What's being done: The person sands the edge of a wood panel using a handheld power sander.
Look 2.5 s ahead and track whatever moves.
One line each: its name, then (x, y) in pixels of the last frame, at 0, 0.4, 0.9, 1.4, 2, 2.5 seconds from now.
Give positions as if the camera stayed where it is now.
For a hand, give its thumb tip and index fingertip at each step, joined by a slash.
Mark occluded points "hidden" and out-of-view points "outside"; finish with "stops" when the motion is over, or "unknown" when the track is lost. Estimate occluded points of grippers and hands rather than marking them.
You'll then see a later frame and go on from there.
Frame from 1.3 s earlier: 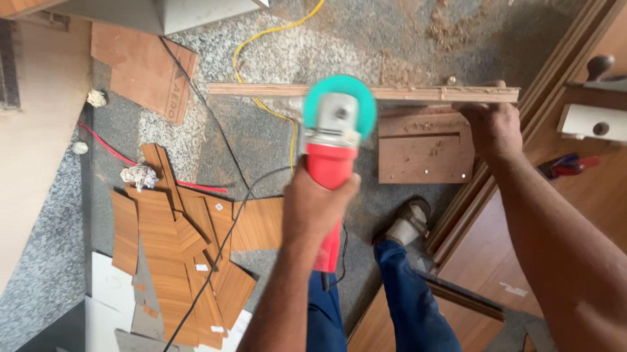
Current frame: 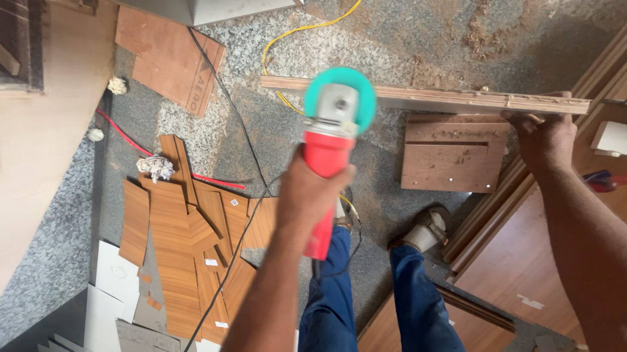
left hand: (350, 169)/(324, 151) (284, 155)/(269, 146) (315, 172)/(294, 155) (305, 173)/(287, 156) (335, 186)/(311, 168) (303, 168)/(284, 153)

